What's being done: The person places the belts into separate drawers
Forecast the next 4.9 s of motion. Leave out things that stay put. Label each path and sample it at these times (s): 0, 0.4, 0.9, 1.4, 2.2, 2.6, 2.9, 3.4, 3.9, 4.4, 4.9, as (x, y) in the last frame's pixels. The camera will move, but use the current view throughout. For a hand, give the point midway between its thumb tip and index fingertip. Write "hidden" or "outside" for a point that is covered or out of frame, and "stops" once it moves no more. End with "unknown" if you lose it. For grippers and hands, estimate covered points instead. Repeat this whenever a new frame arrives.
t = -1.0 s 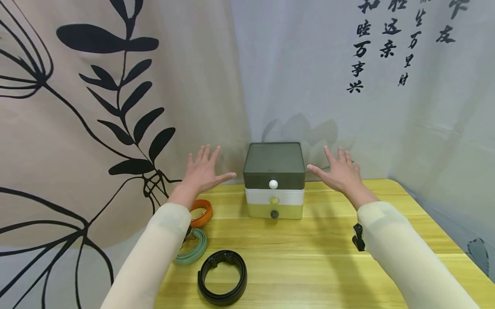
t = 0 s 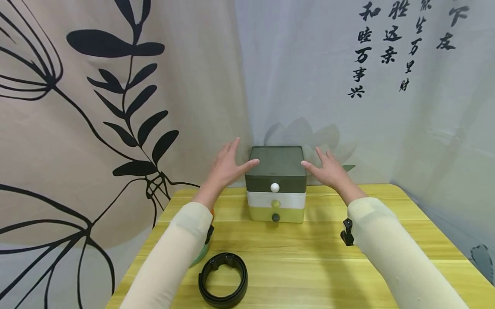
left hand: (243, 148) (250, 147) (252, 156) (258, 166) (263, 179) (265, 183) (268, 185) (270, 187) stops

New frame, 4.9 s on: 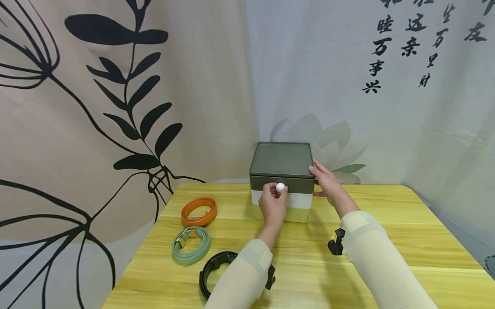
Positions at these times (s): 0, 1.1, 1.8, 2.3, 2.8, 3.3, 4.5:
dark green drawer with white knob: (282, 184) (281, 186) (281, 189) (281, 190) (282, 192) (282, 194) (282, 198)
left hand: (278, 186) (278, 190) (277, 194) (278, 198) (279, 201) (279, 204) (279, 210)

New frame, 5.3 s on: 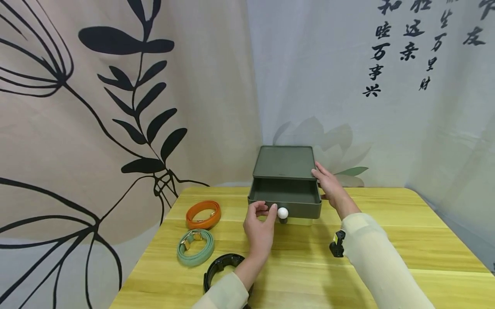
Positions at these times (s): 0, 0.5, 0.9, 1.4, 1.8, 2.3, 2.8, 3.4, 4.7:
left hand: (267, 204) (243, 192) (221, 183) (204, 184) (197, 190) (189, 200) (187, 209) (189, 216) (195, 223)

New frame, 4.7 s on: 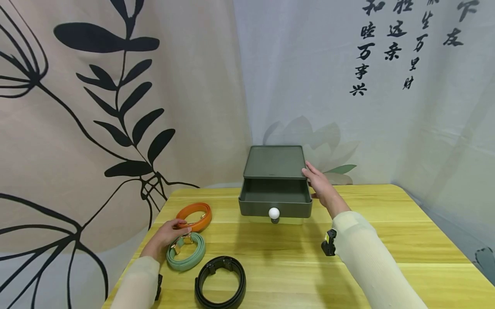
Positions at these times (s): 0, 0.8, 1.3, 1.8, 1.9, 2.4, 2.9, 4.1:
coiled orange belt: (194, 217) (194, 217) (191, 214) (193, 203) (195, 200) (198, 189) (203, 179) (245, 174)
left hand: (185, 226) (186, 225) (183, 223) (184, 213) (185, 210) (186, 200) (189, 190) (227, 185)

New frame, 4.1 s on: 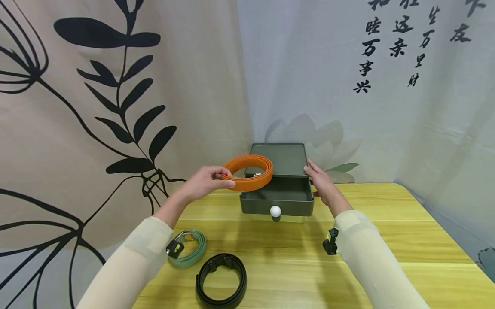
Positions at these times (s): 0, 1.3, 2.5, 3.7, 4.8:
coiled orange belt: (247, 173) (273, 189) (276, 188) stops
left hand: (229, 183) (252, 192) (262, 189) (264, 186) (253, 174)

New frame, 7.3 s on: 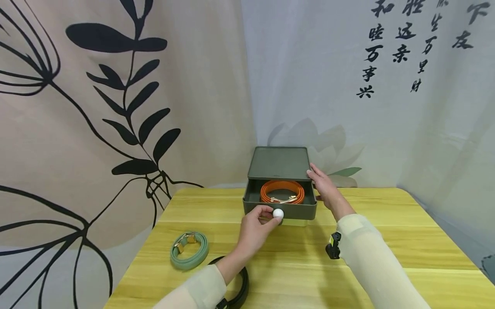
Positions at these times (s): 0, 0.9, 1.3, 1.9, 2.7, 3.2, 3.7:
dark green drawer with white knob: (279, 205) (280, 204) (280, 199) (280, 195) (279, 189) stops
left hand: (273, 215) (276, 212) (276, 207) (275, 201) (275, 194) (274, 190) (274, 189)

